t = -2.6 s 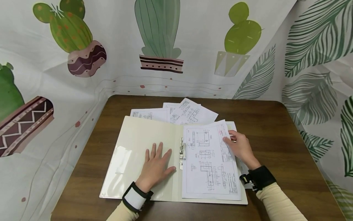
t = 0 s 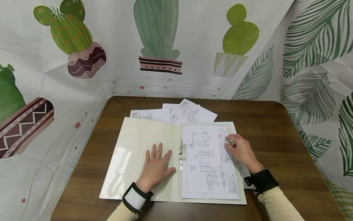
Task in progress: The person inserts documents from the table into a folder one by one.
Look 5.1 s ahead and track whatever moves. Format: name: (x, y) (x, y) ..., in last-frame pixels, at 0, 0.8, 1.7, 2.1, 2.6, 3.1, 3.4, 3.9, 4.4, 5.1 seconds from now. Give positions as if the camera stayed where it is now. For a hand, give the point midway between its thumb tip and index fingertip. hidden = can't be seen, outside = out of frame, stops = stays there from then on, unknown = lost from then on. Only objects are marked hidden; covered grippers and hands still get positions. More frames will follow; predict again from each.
right hand: (223, 141) (223, 142) (230, 133) (223, 119) (209, 115) (205, 114) (205, 115) (209, 111) (210, 114) (211, 107)

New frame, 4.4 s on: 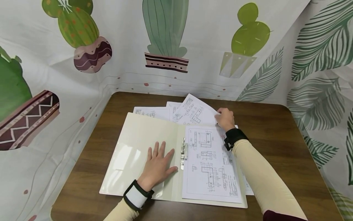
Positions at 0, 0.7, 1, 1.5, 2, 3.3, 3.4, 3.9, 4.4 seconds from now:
white technical drawing sheet: (195, 113) (196, 111) (197, 110) (201, 105) (212, 89) (231, 107) (231, 111) (225, 137) (225, 152)
right hand: (214, 114) (216, 107) (217, 102) (225, 91) (242, 81) (263, 94) (261, 97) (249, 113) (241, 124)

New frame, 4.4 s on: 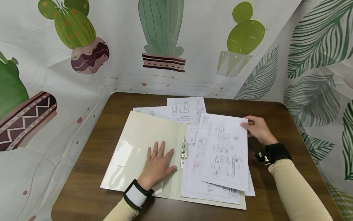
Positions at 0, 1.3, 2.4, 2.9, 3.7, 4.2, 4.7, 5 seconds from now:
white technical drawing sheet: (223, 150) (211, 162) stops
right hand: (238, 122) (224, 130) (226, 129) (226, 129) (225, 132) (220, 131) (216, 136) (215, 139)

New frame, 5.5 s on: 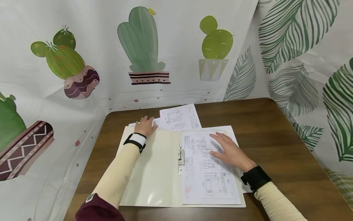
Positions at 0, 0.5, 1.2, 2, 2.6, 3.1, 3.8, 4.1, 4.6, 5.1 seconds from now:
white technical drawing sheet: (148, 125) (148, 125) (148, 125) (148, 125) (147, 125) (145, 122) (150, 106) (155, 99) (170, 106) (181, 111)
left hand: (153, 122) (153, 122) (155, 122) (156, 120) (153, 118) (146, 109) (130, 81) (130, 76) (146, 75) (164, 78)

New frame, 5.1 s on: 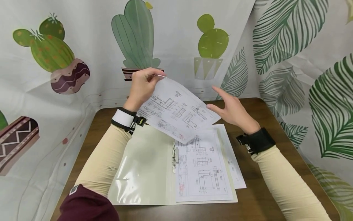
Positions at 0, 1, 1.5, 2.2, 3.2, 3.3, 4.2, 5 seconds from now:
white technical drawing sheet: (176, 109) (192, 114) (201, 116) (216, 134) (204, 156) (202, 158) (199, 163) (196, 164)
left hand: (161, 75) (169, 75) (153, 91) unknown
right hand: (207, 97) (203, 103) (218, 108) (233, 127) (220, 149) (218, 150) (216, 155) (216, 154)

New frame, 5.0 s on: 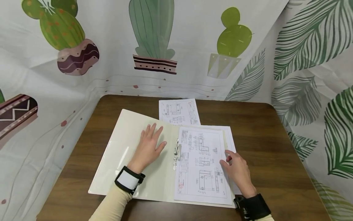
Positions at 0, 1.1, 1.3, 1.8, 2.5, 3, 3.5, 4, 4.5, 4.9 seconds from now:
white technical drawing sheet: (179, 112) (179, 112) (179, 112) (179, 112) (172, 113) (170, 112) (172, 111) (174, 107) (179, 98) (198, 77)
left hand: (161, 135) (164, 147) (164, 152) unknown
right hand: (220, 156) (205, 110) (196, 107) (187, 107) (183, 109) (183, 108) (189, 108) (189, 98) (195, 83) (220, 69)

